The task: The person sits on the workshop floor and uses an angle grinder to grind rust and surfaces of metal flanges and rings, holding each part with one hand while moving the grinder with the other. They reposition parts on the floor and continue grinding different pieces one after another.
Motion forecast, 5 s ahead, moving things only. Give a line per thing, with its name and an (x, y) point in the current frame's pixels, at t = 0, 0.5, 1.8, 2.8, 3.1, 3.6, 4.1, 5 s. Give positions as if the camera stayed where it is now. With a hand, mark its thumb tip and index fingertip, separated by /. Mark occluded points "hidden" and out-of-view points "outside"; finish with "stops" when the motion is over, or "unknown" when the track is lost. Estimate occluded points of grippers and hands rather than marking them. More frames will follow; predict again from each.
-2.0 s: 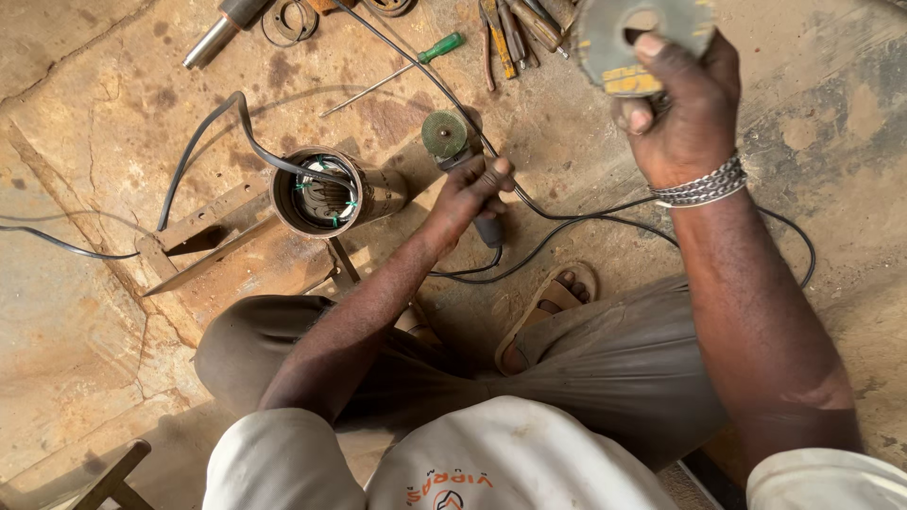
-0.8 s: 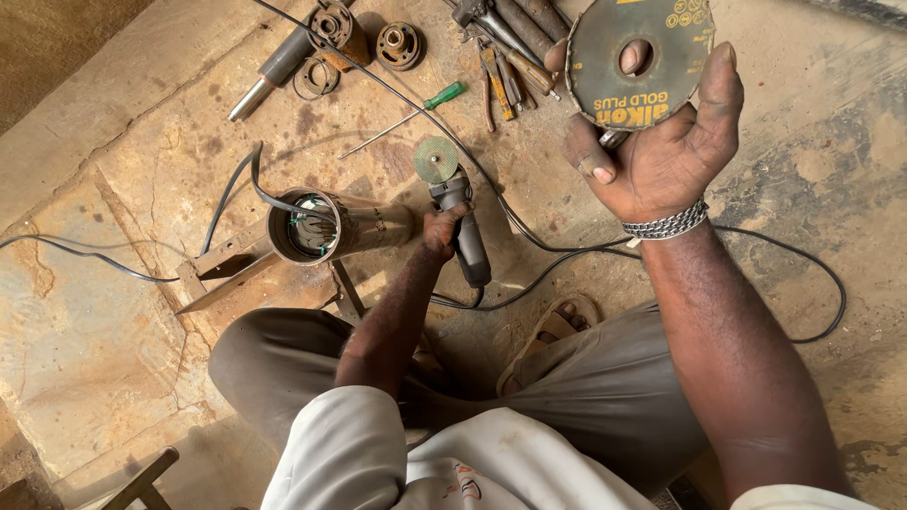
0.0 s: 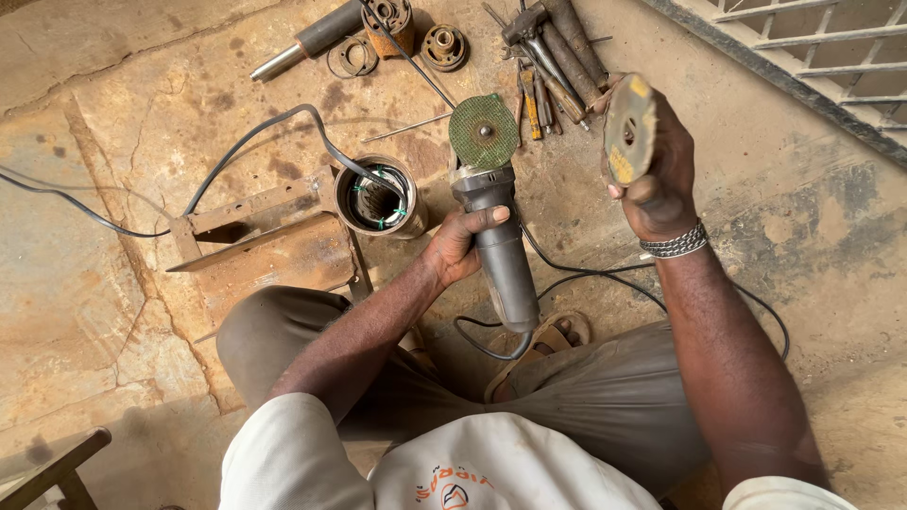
grey corded angle grinder: (495, 220) (509, 242) (512, 248) (512, 241) (513, 241) (512, 239) (515, 247) (517, 255)
abrasive disc with yellow label: (629, 130) (542, 150) (531, 160) (524, 161) (526, 161) (525, 160) (534, 169) (541, 175)
small round metal lock nut: hidden hidden hidden (627, 147) (623, 146) (603, 137) (590, 142) (547, 174)
left hand: (502, 212)/(510, 201) (517, 237)/(527, 214) (520, 245)/(531, 224) (518, 238)/(535, 213) (519, 238)/(536, 212) (519, 237)/(535, 212) (526, 243)/(540, 219) (528, 251)/(539, 236)
right hand: (644, 185)/(611, 87) (515, 219)/(559, 98) (508, 226)/(554, 103) (629, 167)/(613, 131) (619, 154)/(613, 122) (608, 143)/(608, 134) (583, 166)/(586, 125) (553, 201)/(541, 162)

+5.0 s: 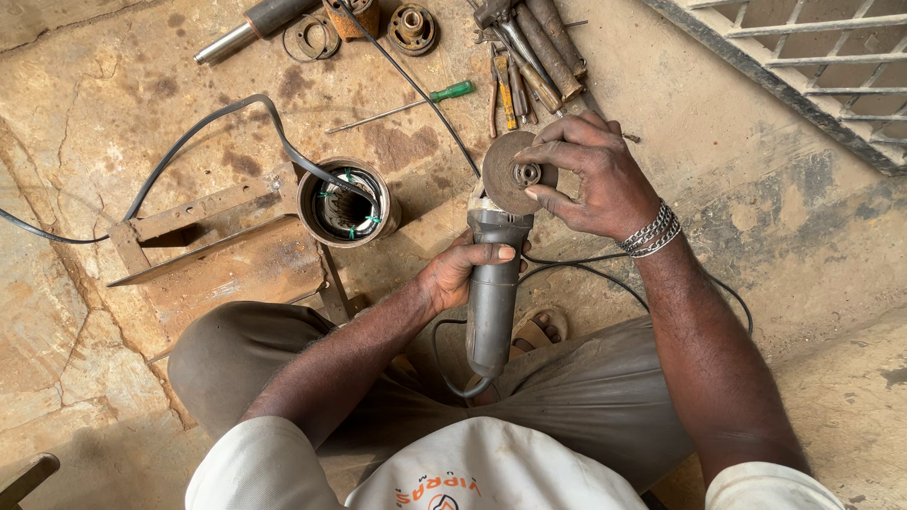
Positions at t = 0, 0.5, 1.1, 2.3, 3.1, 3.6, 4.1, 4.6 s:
grey corded angle grinder: (496, 255) (496, 255) (496, 254) (495, 255) (494, 254) (495, 246) (484, 222) (480, 212)
abrasive disc with yellow label: (519, 171) (519, 176) (517, 174) (518, 173) (516, 173) (521, 168) (493, 134) (464, 129)
small round metal lock nut: (527, 173) (525, 174) (523, 173) (522, 172) (521, 173) (526, 168) (493, 134) (465, 131)
left hand: (508, 252)/(517, 233) (509, 254)/(519, 237) (507, 254)/(519, 234) (508, 253)/(519, 234) (505, 254)/(518, 233) (508, 247)/(511, 214) (485, 202)/(463, 161) (484, 200)/(436, 153)
right hand: (533, 202)/(521, 161) (522, 203)/(525, 163) (525, 200)/(525, 160) (526, 199)/(538, 154) (527, 199)/(553, 182) (547, 167)/(572, 158) (561, 165)/(573, 151) (473, 293)/(481, 225)

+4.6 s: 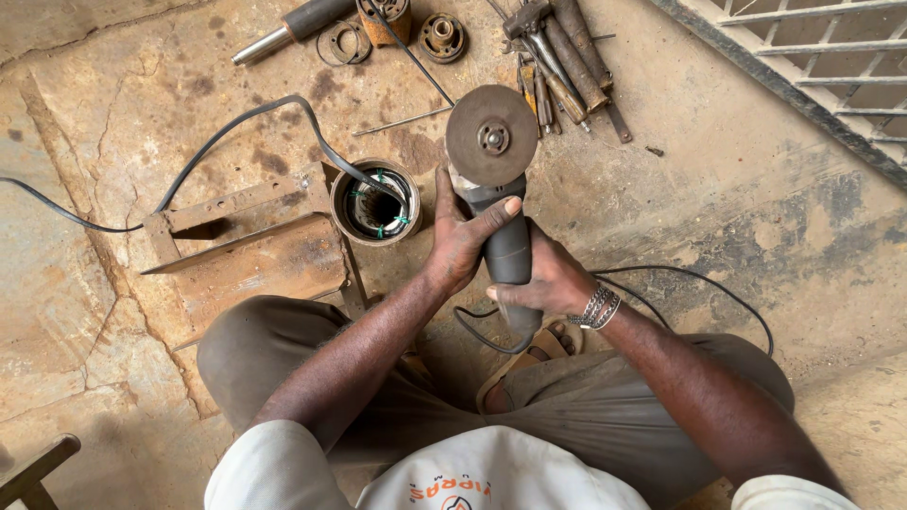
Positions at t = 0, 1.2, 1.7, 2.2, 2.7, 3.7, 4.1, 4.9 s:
grey corded angle grinder: (503, 218) (529, 208) (506, 228) (519, 264) (521, 264) (516, 257) (517, 262) (510, 253)
abrasive disc with yellow label: (492, 136) (508, 121) (495, 142) (530, 193) (534, 194) (524, 183) (534, 191) (540, 185)
small round metal lock nut: (493, 137) (511, 123) (497, 144) (527, 197) (534, 197) (525, 184) (539, 193) (546, 189)
left hand: (509, 206)/(463, 158) (545, 190)/(467, 134) (525, 194)/(478, 148) (533, 246)/(507, 189) (542, 246)/(512, 190) (535, 233)/(502, 183) (545, 241)/(515, 186) (549, 234)/(507, 177)
right hand: (493, 298)/(503, 231) (540, 282)/(532, 227) (511, 308)/(518, 225) (534, 253)/(557, 153) (544, 241)/(566, 149) (537, 235)/(557, 213) (537, 212)/(543, 188) (534, 197)/(567, 184)

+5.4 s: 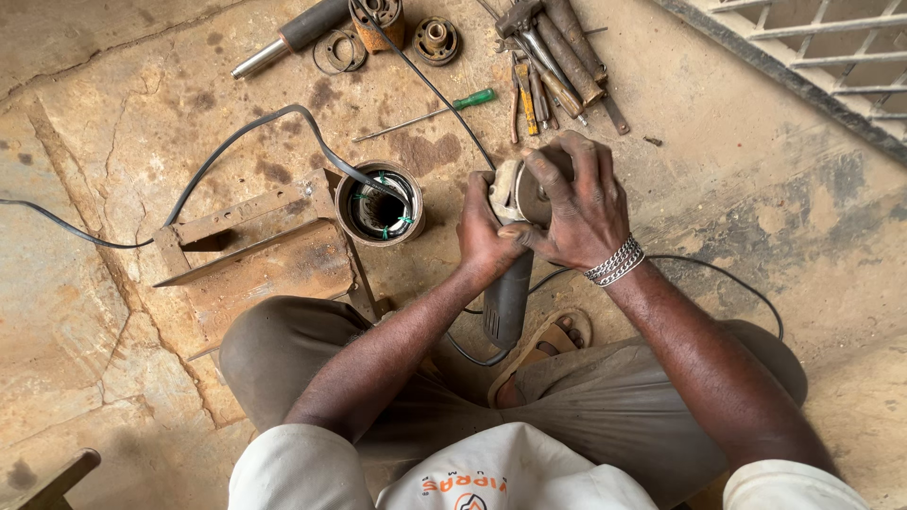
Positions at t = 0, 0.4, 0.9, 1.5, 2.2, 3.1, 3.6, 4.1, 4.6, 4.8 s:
grey corded angle grinder: (513, 244) (520, 238) (521, 248) (553, 219) (615, 196) stops
abrasive disc with yellow label: (539, 184) (575, 194) (577, 199) (580, 156) (589, 170) (593, 155) stops
small round metal lock nut: hidden hidden hidden (587, 159) (589, 169) (706, 10) hidden hidden hidden hidden
left hand: (544, 210)/(503, 177) (548, 222)/(522, 176) (549, 239)/(521, 182) (581, 214)/(497, 147) (499, 317)/(513, 280) outside/(685, 496) unknown
right hand: (512, 219)/(545, 158) (541, 198)/(582, 170) (545, 205)/(578, 179) (525, 244)/(535, 208) (602, 218)/(618, 177) (540, 419)/(524, 396) outside unknown

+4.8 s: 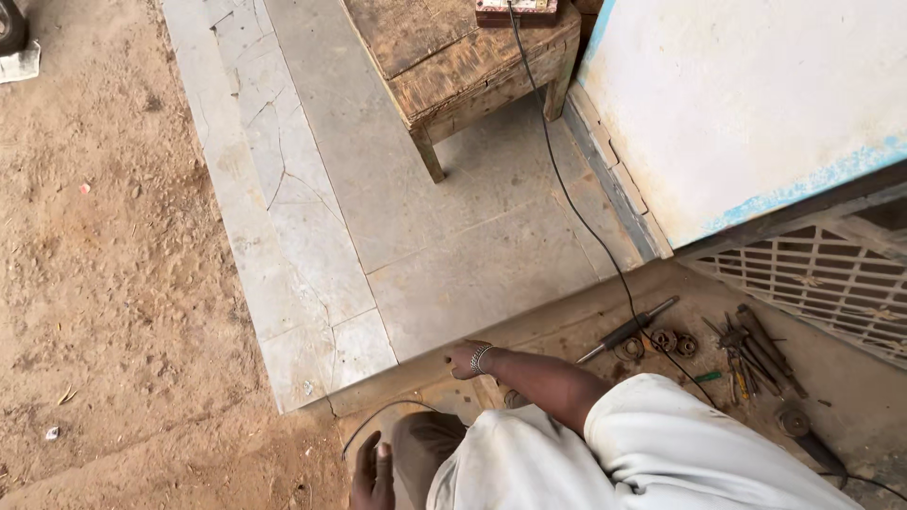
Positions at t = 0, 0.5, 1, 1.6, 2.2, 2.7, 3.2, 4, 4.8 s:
rusty flanged pump housing: hidden hidden hidden hidden hidden outside (366, 7) (209, 95) (178, 110)
pink patterned socket box with blue cord: (516, 10) (516, 10) (516, 10) (516, 10) (516, 10) (516, 10) (516, 10) outside outside
left hand: (387, 439)/(378, 428) (203, 232)/(208, 234) outside outside outside outside outside outside outside
right hand: (448, 374)/(440, 360) (350, 188)/(349, 170) (445, 64)/(453, 56) outside unknown

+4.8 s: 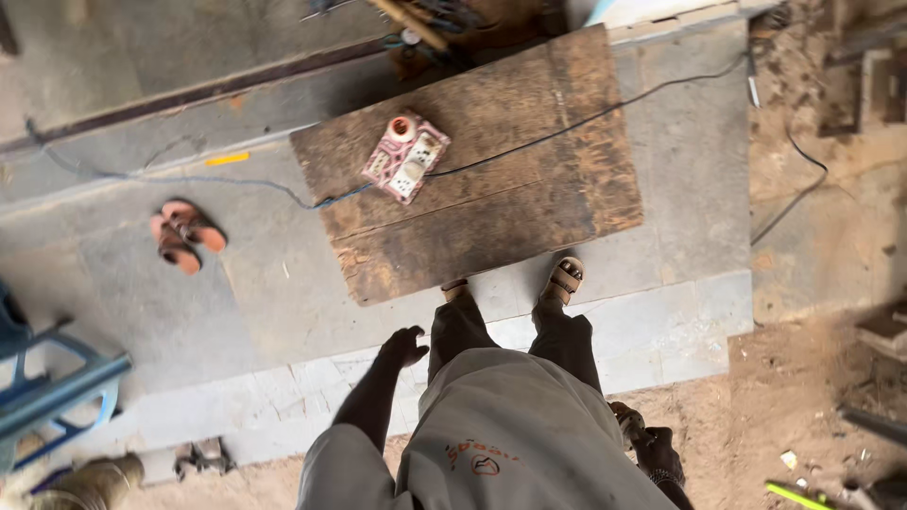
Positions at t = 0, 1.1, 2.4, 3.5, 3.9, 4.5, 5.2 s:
rusty flanged pump housing: (629, 425) hidden outside outside outside outside outside
left hand: (436, 347)/(428, 327) (819, 182)/(800, 171) outside outside outside outside outside
right hand: (625, 420)/(648, 421) (870, 403)/(861, 421) outside unknown

